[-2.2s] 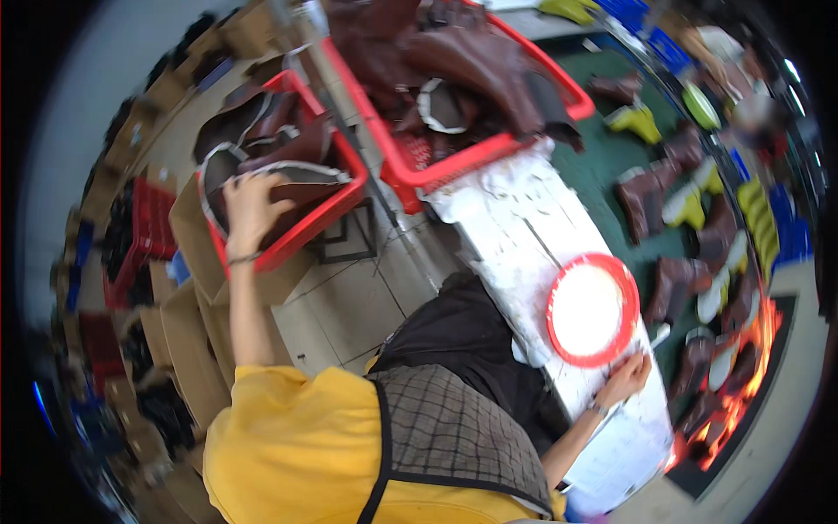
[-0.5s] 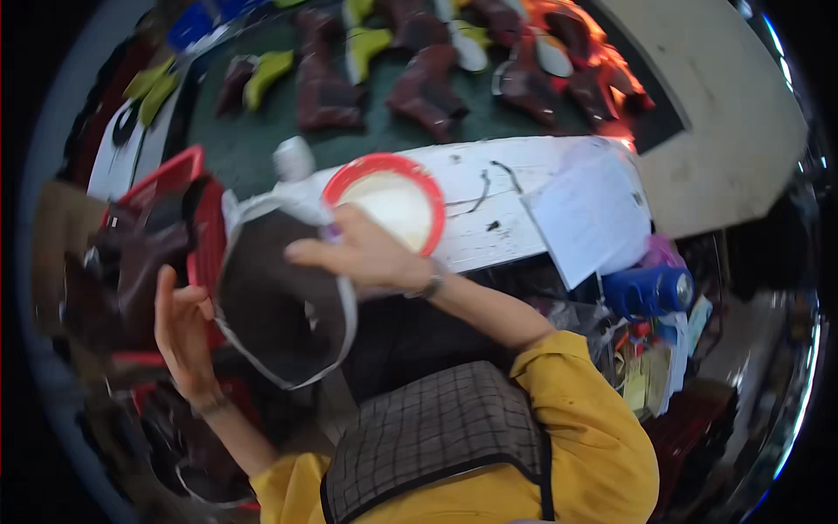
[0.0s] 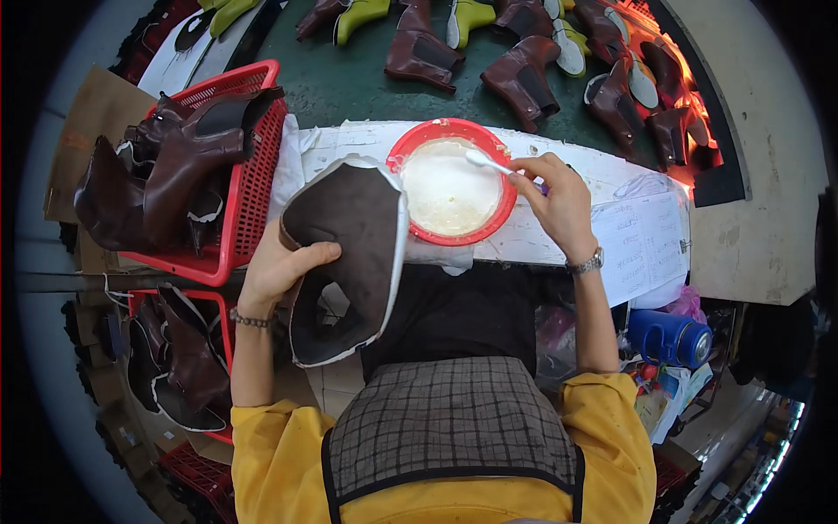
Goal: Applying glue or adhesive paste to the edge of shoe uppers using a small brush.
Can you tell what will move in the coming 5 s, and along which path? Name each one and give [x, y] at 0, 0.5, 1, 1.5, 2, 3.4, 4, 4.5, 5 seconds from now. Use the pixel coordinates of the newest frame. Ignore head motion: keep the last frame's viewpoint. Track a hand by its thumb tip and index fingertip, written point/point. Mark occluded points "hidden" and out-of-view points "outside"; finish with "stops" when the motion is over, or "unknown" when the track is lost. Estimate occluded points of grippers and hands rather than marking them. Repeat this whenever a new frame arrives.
white and purple toothbrush: [504, 170] [476, 167] [459, 192] [501, 174] [464, 148] [477, 150] [444, 148] [385, 170] [544, 144]
brown leather boot upper: [347, 259] [376, 266] [345, 198] [327, 175] [352, 189] [317, 219] [362, 238] [408, 268] [325, 98]
left hand: [338, 248]/[341, 210] [385, 239]/[390, 199] [331, 173]/[327, 144] [340, 244]/[301, 160] [338, 272]/[296, 194] [281, 295]/[292, 226] [309, 283]/[341, 211] [345, 288]/[394, 216] [289, 146]/[328, 118]
right hand: [506, 181]/[513, 166] [495, 169]/[492, 156] [476, 195]/[473, 180] [515, 182]/[517, 175] [481, 157]/[480, 143] [492, 158]/[493, 148] [467, 149]/[463, 137] [417, 163]/[408, 146] [546, 139]/[534, 145]

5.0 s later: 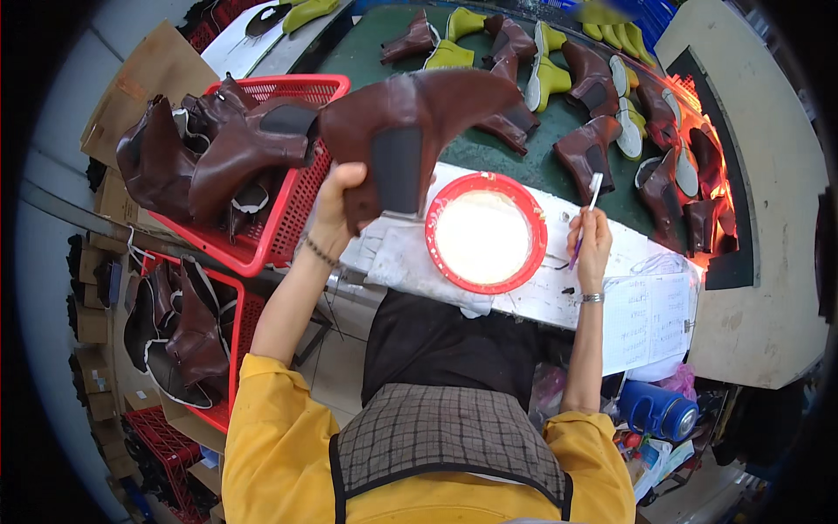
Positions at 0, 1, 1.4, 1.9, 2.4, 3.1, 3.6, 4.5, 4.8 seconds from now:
white and purple toothbrush: [587, 216] [579, 213] [552, 231] [534, 244] [505, 227] [522, 241] [535, 238] [501, 260] [486, 281]
brown leather boot upper: [406, 131] [388, 110] stops
brown leather boot upper: [245, 151] [244, 161] [294, 149] [374, 215] [392, 284] [377, 202] [373, 205] [412, 183] [395, 165]
left hand: [361, 168]/[400, 148] [280, 153]/[232, 149] [272, 185]/[243, 134] [388, 197]/[357, 158] [397, 262]/[402, 244] [390, 192]/[368, 156] [377, 271]/[348, 189] [387, 250]/[355, 205] [377, 261]/[350, 188]
right hand: [589, 212]/[577, 215] [579, 219]/[570, 220] [569, 241]/[569, 234] [540, 248]/[544, 243] [527, 230]/[527, 217] [531, 242]/[534, 238] [545, 247]/[549, 243] [512, 268]/[521, 251] [499, 290]/[508, 273]

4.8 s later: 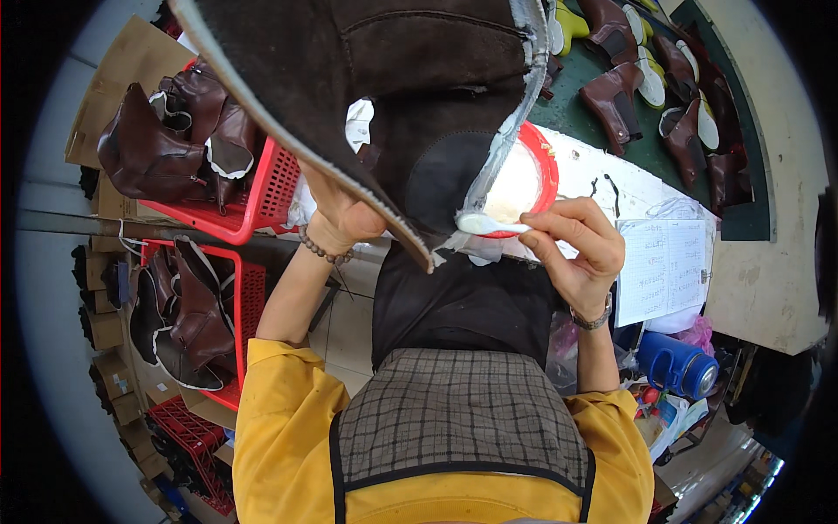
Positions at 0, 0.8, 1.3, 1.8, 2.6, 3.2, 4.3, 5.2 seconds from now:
white and purple toothbrush: [507, 227] [526, 158] [499, 145] [499, 160] [592, 141] [588, 179] [585, 155] [555, 187]
brown leather boot upper: [393, 105] [373, 218] [388, 233] [423, 253] [332, 47] outside outside outside
brown leather boot upper: [203, 314] [203, 314] [203, 314] [203, 314] hidden hidden [190, 316] [275, 249]
left hand: [381, 211]/[343, 134] [312, 295]/[305, 190] [312, 298]/[330, 189] [317, 305]/[357, 199] [271, 72]/[296, 38] outside [138, 295]/[120, 298] [258, 231]/[242, 210]
right hand: [521, 236]/[531, 216] [530, 162]/[531, 148] [522, 158]/[522, 143] [523, 166]/[522, 151] [591, 141]/[587, 135] [585, 185]/[583, 180] [582, 148]/[580, 144] [570, 188]/[573, 183]

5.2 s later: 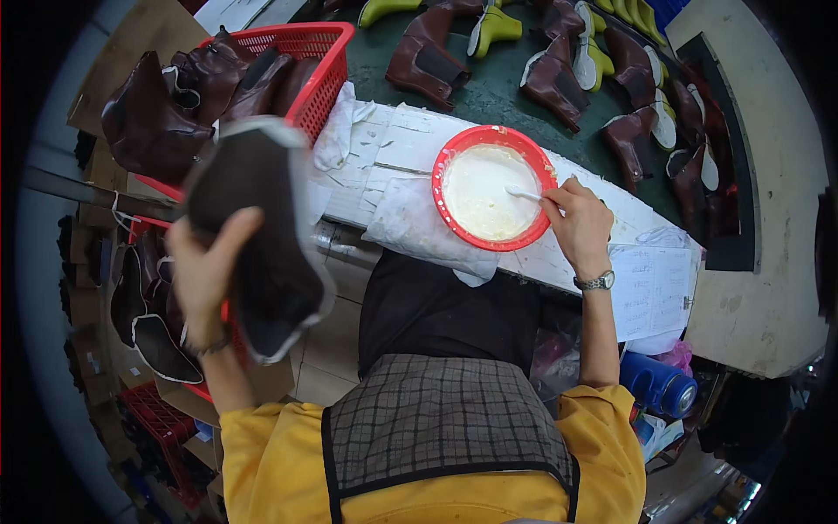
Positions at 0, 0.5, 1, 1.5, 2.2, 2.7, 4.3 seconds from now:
white and purple toothbrush: [534, 198] [526, 166] [533, 178] [538, 191] [517, 146] [546, 115] [531, 181]
brown leather boot upper: [259, 236] [403, 236] [375, 154] [373, 152] [415, 171] [456, 181] [358, 194]
left hand: [246, 212]/[233, 192] [414, 209]/[423, 180] [369, 119]/[356, 97] [367, 224]/[349, 129] [377, 269]/[354, 159] [396, 289]/[393, 179] [260, 235]/[299, 175]
right hand: [548, 199]/[552, 194] [540, 176]/[543, 160] [543, 191]/[544, 184] [551, 196]/[555, 192] [531, 164]/[534, 151] [556, 135]/[560, 119] [545, 188]/[546, 184]

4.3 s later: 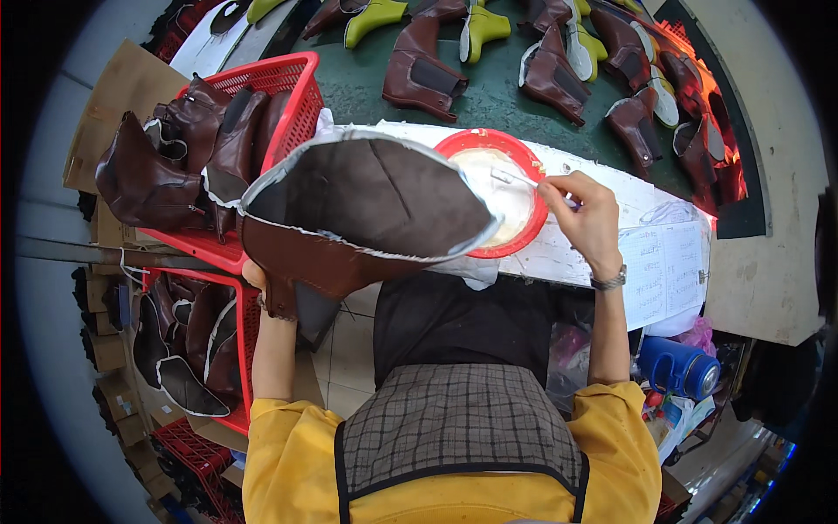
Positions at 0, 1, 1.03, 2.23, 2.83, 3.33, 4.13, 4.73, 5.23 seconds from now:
white and purple toothbrush: [530, 183] [484, 172] [479, 174] [575, 167] [571, 168] [570, 171] [566, 165] [533, 143] [567, 161]
brown leather boot upper: [360, 216] [413, 272] [414, 274] [305, 150] outside [303, 31] [331, 36] [270, 64] [321, 67]
crumpled white rag: [325, 123] [325, 123] [325, 123] [325, 123] [325, 123] [325, 123] [325, 123] [317, 140] [311, 152]
left hand: [269, 272]/[300, 206] [298, 269]/[361, 202] [300, 269]/[364, 202] [242, 222]/[325, 156] outside [265, 38]/[270, 38] [328, 54]/[325, 57] [347, 107]/[343, 101] [334, 163]/[319, 146]
right hand: [546, 189]/[545, 185] [509, 180]/[509, 167] [505, 180]/[505, 166] [574, 165]/[565, 165] [569, 175]/[564, 173] [569, 180]/[566, 178] [569, 172]/[565, 171] [556, 164]/[554, 165] [570, 164]/[564, 166]

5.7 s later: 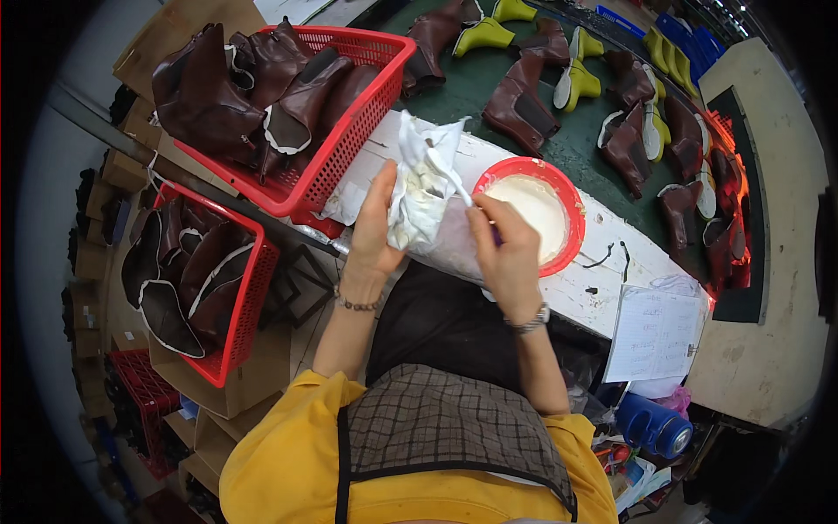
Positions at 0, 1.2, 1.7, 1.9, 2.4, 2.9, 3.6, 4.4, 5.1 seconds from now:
white and purple toothbrush: [469, 202] [514, 242] [510, 245] [509, 240] [498, 244] [508, 249] [501, 251] [482, 245] [488, 253]
crumpled white rag: [423, 181] [412, 152] [436, 152] stops
left hand: [385, 164]/[415, 152] [407, 154]/[391, 133] [495, 209]/[496, 195] [495, 211]/[494, 198] [472, 209]/[468, 210] [412, 173]/[412, 189] [469, 213]/[484, 208] [429, 146]/[430, 145] [423, 190]/[427, 198]
right hand: [478, 217]/[479, 204] [521, 253]/[496, 252] [523, 253]/[493, 260] [517, 255]/[489, 259] [505, 260]/[483, 264] [512, 268]/[494, 265] [509, 273]/[506, 260] [484, 263]/[496, 275] [497, 271]/[478, 273]

